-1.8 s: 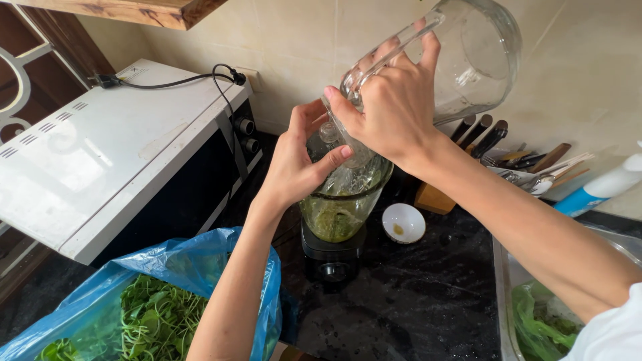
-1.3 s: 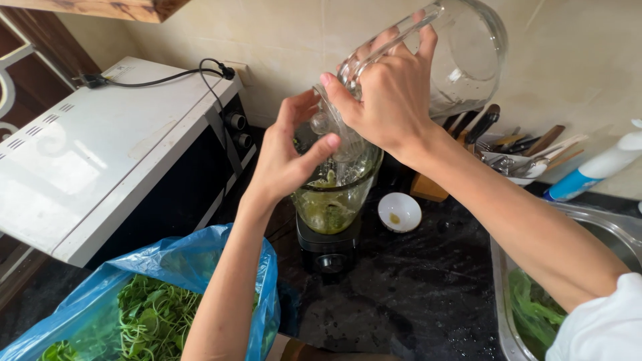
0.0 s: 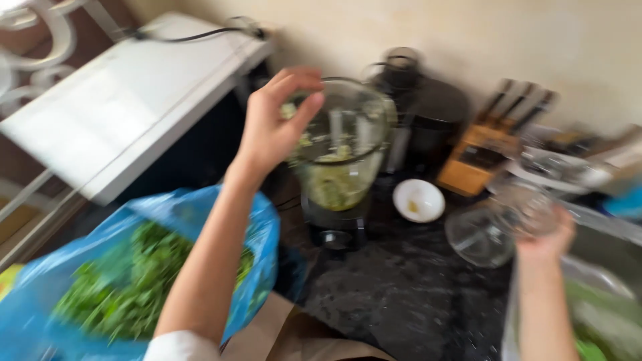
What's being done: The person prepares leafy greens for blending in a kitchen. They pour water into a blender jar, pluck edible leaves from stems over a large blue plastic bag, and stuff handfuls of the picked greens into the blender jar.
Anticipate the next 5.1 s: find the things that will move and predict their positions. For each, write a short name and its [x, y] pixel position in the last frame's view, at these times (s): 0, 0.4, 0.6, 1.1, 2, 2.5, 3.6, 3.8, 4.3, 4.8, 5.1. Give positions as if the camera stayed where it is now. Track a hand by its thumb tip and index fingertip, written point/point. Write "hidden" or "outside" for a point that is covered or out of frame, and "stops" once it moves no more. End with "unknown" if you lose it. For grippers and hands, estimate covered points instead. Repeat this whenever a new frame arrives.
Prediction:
bunch of leafy greens: hidden hidden hidden hidden [153, 259] [143, 260] [152, 258] [148, 259] [184, 240] [183, 238] [154, 246]
small clump of wilted stems: hidden hidden hidden hidden hidden hidden hidden [102, 273] [61, 292] [71, 277] [79, 267]
left hand: [316, 107]/[314, 94] [63, 350]/[56, 348] outside [107, 276]/[116, 269] [84, 281]/[98, 260] [99, 287]/[91, 268] [115, 284]/[123, 262] [101, 272]/[105, 264] [50, 295]/[55, 279] [78, 284]/[77, 265] [90, 267]/[86, 255]

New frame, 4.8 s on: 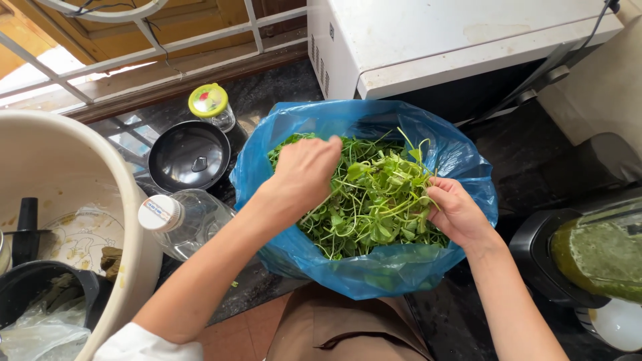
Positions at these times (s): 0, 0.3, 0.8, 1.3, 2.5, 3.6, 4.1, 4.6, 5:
bunch of leafy greens: [398, 189] [402, 191] [405, 188] [404, 179] [409, 175] [412, 163] [425, 159] [411, 164] [407, 163]
small clump of wilted stems: [339, 174] [362, 175] [329, 146] [338, 175] [323, 161] hidden [325, 146] [356, 167] [379, 183]
left hand: [315, 171]/[325, 154] [372, 183]/[376, 170] [358, 160]/[354, 159] [339, 180]/[353, 163] [342, 163]/[335, 166] [391, 188]/[390, 172] [342, 151]/[339, 150] [378, 172]/[386, 167] [394, 186]/[387, 176]
right hand: [424, 189]/[408, 185] [427, 191]/[410, 185] [433, 187]/[413, 182] [436, 177]/[415, 173] [436, 176]/[419, 169] [435, 170]/[415, 165] [451, 165]/[423, 161] [424, 171]/[408, 166] [420, 169]/[404, 166]

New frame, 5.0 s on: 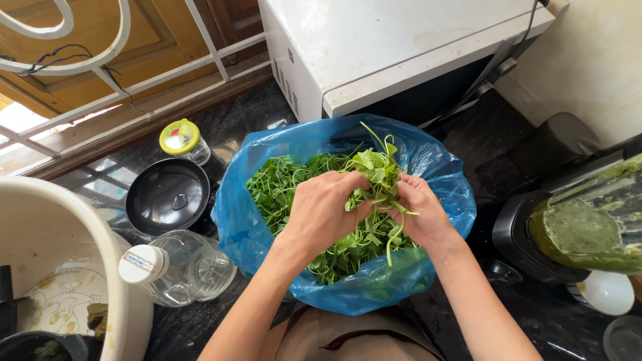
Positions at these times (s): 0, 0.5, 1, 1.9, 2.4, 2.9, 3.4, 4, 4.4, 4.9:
bunch of leafy greens: [377, 176] [375, 177] [376, 177] [434, 138] outside [579, 228] stops
small clump of wilted stems: [353, 201] [338, 191] [321, 189] [292, 182] [333, 177] [368, 184] [590, 277] outside outside outside
thin leafy sprig: hidden hidden hidden hidden hidden hidden [641, 289] outside outside outside
left hand: [368, 201]/[360, 193] [358, 190]/[356, 186] [348, 184]/[346, 185] [305, 181]/[303, 190] [353, 177]/[349, 180] [378, 187]/[374, 188] [607, 276]/[598, 284] outside outside outside
right hand: [392, 179]/[377, 177] [389, 182]/[374, 178] [392, 178]/[375, 177] [467, 131]/[436, 136] outside outside outside outside outside outside

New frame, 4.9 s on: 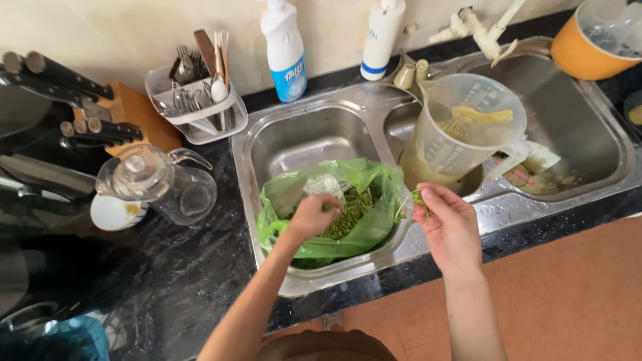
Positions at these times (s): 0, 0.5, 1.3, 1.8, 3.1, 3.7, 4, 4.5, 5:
thin leafy sprig: [414, 200] [413, 207] [394, 206] [414, 217] hidden hidden hidden hidden hidden
left hand: [336, 213]/[336, 204] [311, 204]/[315, 198] [299, 215]/[299, 211] [309, 211]/[309, 208] outside outside outside outside outside
right hand: [427, 194]/[422, 187] [427, 202]/[422, 195] [409, 201]/[403, 194] [428, 213]/[424, 205] unknown

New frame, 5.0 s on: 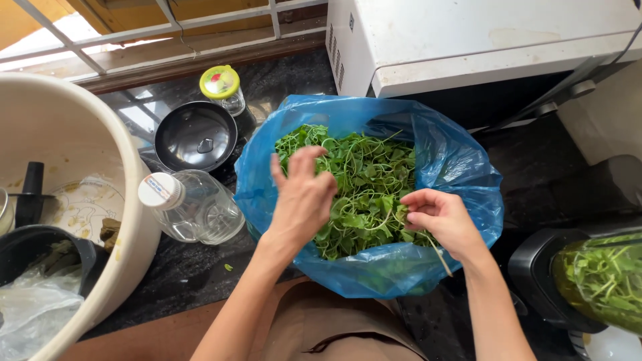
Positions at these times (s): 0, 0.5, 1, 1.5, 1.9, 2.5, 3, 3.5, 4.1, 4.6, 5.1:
blue plastic bag of greens: [368, 196] [368, 196] [368, 196] [368, 196] [375, 208] [372, 207] [368, 207] [367, 217] [367, 217] [367, 217] [370, 204]
small yellowish leaf with stem: [404, 212] [338, 219] [331, 211] hidden hidden hidden hidden [372, 237] [360, 234] [309, 193] [256, 152]
left hand: [320, 197]/[323, 197] [341, 193]/[352, 188] [317, 197]/[330, 195] [327, 192]/[338, 194] [327, 285]/[315, 270] [330, 250]/[323, 252] [326, 252]/[320, 253] [369, 252]/[359, 243] [349, 233]/[353, 240] [305, 224]/[315, 222] [261, 183]/[239, 132]
right hand: [412, 213]/[405, 200] [354, 221]/[346, 209] [417, 169]/[420, 165] [368, 248]/[355, 236] [363, 263]/[360, 259] [363, 264]/[368, 259] [354, 256]/[357, 256] [367, 251]/[363, 249] [370, 235]/[367, 227] [365, 216]/[353, 191] [385, 215]/[373, 204]

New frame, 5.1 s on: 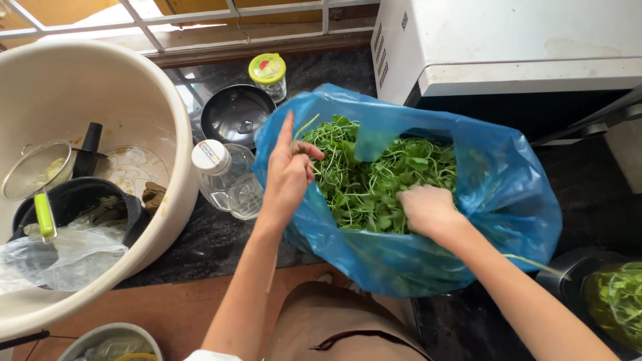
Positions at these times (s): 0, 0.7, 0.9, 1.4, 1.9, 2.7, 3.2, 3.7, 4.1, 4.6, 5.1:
blue plastic bag of greens: [406, 196] [410, 192] [404, 194] [392, 200] stops
small yellowish leaf with stem: [304, 132] [307, 113] [329, 106] [375, 113] [381, 114] [389, 115] hidden hidden hidden hidden hidden
bunch of long-stemmed leafy greens: [346, 165] [344, 161] [390, 155] [471, 132] [458, 120] [454, 141] [464, 135] [465, 138] [467, 147] [468, 152] [458, 154]
left hand: [304, 162]/[290, 112] [304, 129]/[285, 87] [325, 122]/[315, 80] [385, 125]/[383, 112] [455, 158]/[456, 144] [391, 125]/[388, 135] [441, 149]/[437, 147] [449, 173]/[449, 172] [433, 131]/[417, 136] [432, 133]/[412, 141] [451, 156]/[444, 138]
right hand: [414, 213]/[403, 201] [346, 171]/[343, 150] [394, 160]/[390, 141] [490, 125]/[486, 112] [459, 140]/[461, 129] [454, 152]/[462, 136] [450, 160]/[458, 141] [454, 163]/[462, 146] [462, 164]/[469, 148] [458, 177]/[466, 157] [447, 172]/[450, 150]

